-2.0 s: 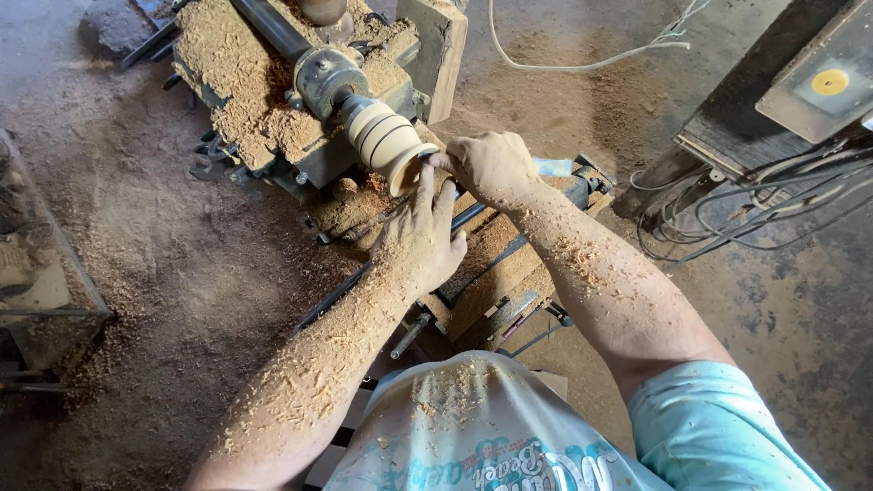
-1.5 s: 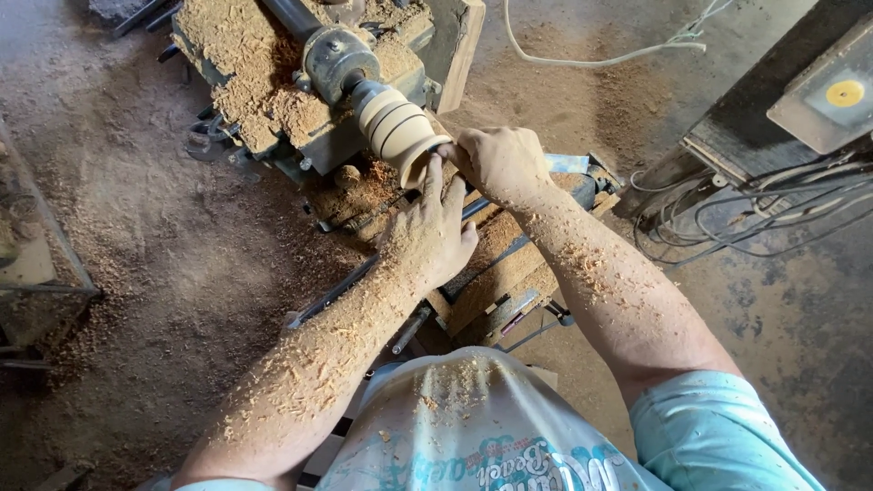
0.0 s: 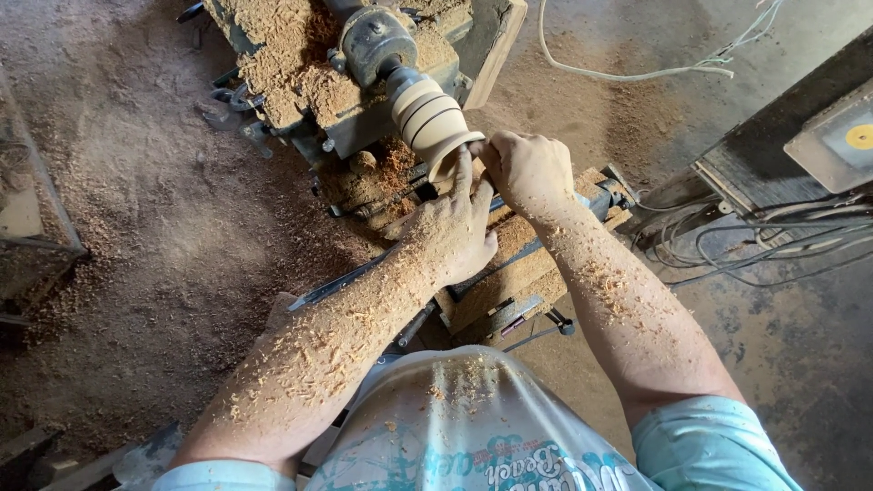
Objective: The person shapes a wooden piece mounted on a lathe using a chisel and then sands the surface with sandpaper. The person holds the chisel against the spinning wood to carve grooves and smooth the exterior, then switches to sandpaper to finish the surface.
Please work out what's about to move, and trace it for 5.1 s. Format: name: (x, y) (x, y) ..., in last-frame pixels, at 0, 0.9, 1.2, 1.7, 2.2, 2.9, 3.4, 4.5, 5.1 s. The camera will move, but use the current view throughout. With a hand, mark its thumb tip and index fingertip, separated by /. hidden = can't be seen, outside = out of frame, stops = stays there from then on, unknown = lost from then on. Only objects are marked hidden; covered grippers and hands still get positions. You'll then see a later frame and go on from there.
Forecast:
blue-grey sandpaper strip: (472, 145) (474, 147) (475, 145) (472, 147) (475, 148) (481, 148) (491, 153) (492, 167) (481, 149)
left hand: (491, 239)/(488, 172) (485, 229)/(481, 182) (491, 245)/(482, 195) (491, 236)/(481, 202) (486, 239)/(485, 191) (493, 240)/(486, 197) (499, 221)/(499, 189) (476, 201)/(476, 178) (489, 220)/(485, 189)
right hand: (482, 152)/(505, 166) (477, 154)/(498, 169) (486, 156)/(504, 168) (477, 149)/(493, 176) (473, 147)/(502, 175) (478, 152)/(498, 172) (506, 168)/(519, 175) (490, 175)/(504, 172) (475, 156)/(495, 167)

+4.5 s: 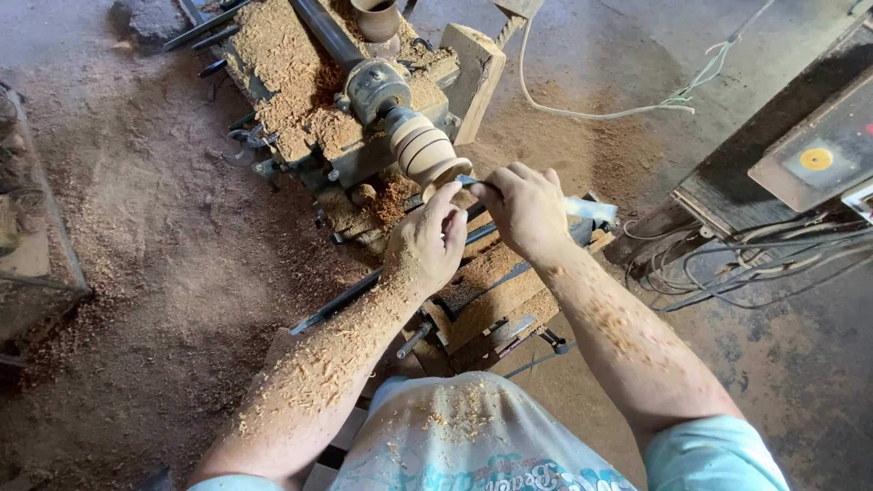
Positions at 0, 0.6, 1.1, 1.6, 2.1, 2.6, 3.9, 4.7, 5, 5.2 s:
blue-grey sandpaper strip: (475, 183) (466, 170) (463, 169) (464, 166) (462, 167) (461, 166) (463, 166) (463, 165) (477, 171) (481, 170)
left hand: (460, 211)/(460, 191) (474, 230)/(470, 203) (471, 234)/(464, 199) (475, 243)/(469, 203) stops
right hand: (474, 192)/(487, 190) (461, 177)/(480, 187) (466, 176)/(483, 191) (462, 171)/(481, 190) (462, 174)/(481, 191) (460, 174)/(480, 189) (461, 172)/(481, 189) (465, 171)/(483, 190) (479, 176)/(497, 185) (484, 178)/(504, 176)

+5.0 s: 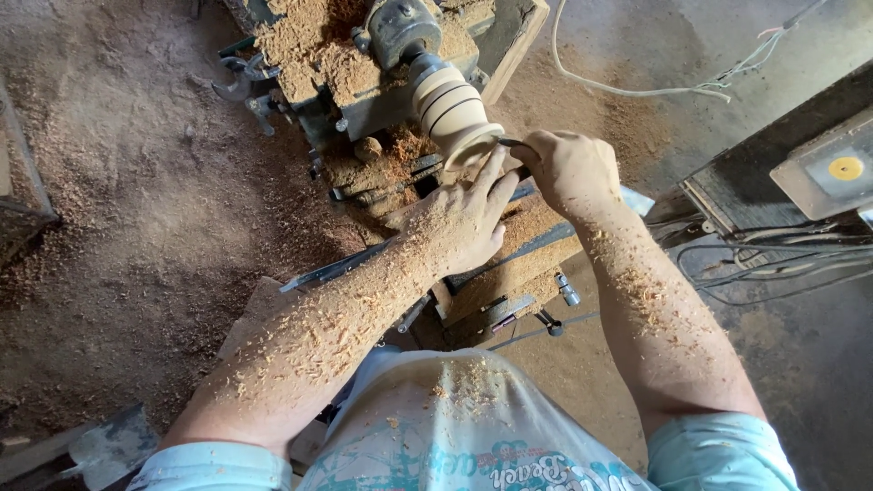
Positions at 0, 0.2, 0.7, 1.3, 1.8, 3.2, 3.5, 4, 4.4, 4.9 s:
blue-grey sandpaper strip: (511, 143) (515, 142) (504, 137) (499, 133) stops
right hand: (513, 150)/(530, 162) (518, 153)/(540, 153) (499, 143)/(520, 150) (489, 140)/(513, 152) (489, 141)/(512, 156) (490, 141)/(512, 161) (499, 142)/(520, 164) (503, 145)/(521, 170) (489, 143)/(514, 167) (492, 141)/(510, 168)

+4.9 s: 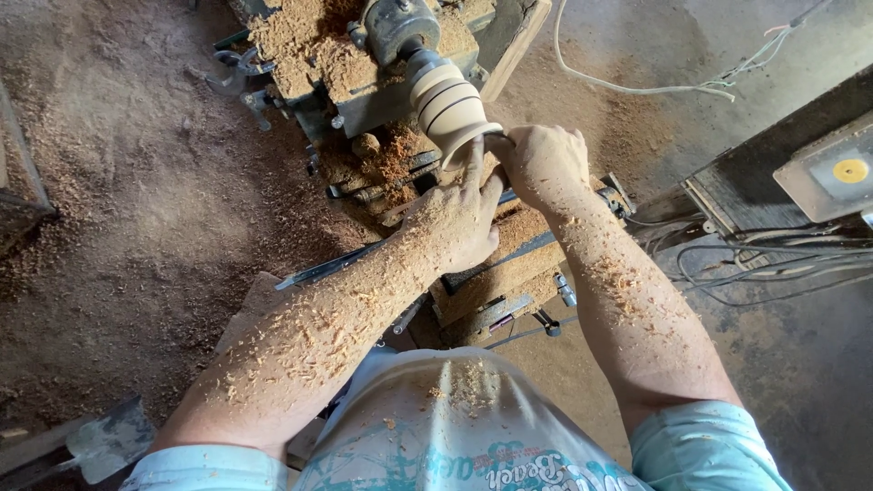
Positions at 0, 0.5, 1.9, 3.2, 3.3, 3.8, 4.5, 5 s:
blue-grey sandpaper strip: (495, 134) (518, 136) (502, 138) (497, 138) (496, 139) (492, 140) (527, 111) (510, 151)
left hand: (493, 233)/(504, 172) (492, 227)/(510, 168) (465, 160)/(452, 162) (457, 157)/(444, 162) (459, 157)/(445, 165) (454, 161)/(440, 164) (465, 158)/(436, 133) (482, 178)/(478, 176)
right hand: (491, 139)/(510, 167) (513, 143)/(537, 162) (500, 139)/(525, 128) (499, 138)/(525, 128) (499, 137)/(526, 127) (496, 141)/(522, 128) (541, 118)/(561, 122) (533, 158)/(542, 158)

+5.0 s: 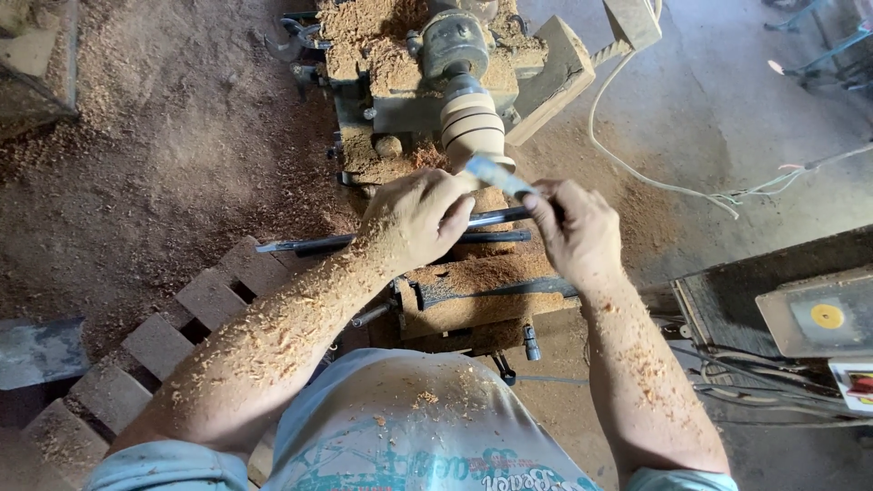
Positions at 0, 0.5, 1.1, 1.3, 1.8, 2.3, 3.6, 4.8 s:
blue-grey sandpaper strip: (510, 184) (498, 260) (471, 191) (480, 182) (474, 183) (475, 178) (470, 181) (475, 175)
left hand: (474, 194)/(471, 191) (474, 198)/(470, 203) (477, 204)/(466, 209) (479, 208)/(470, 214) (483, 217)/(481, 217) (498, 225)/(499, 217) (484, 235)/(498, 196) (472, 232)/(498, 183)
right hand: (529, 197)/(538, 200) (507, 282)/(508, 258) (460, 232)/(467, 201) (467, 231)/(478, 184) (469, 228)/(473, 193) (465, 224)/(480, 183) (469, 240)/(464, 233) (472, 225)/(475, 210)

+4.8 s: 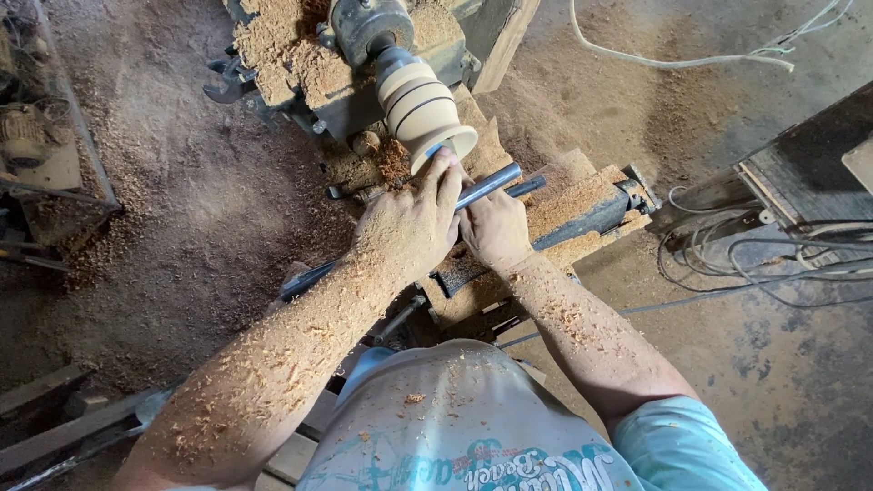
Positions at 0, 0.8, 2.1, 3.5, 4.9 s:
right hand: (459, 203)/(457, 185) (462, 208)/(460, 190) (460, 209)/(456, 200) (445, 172)/(438, 169) (462, 171)/(454, 184)

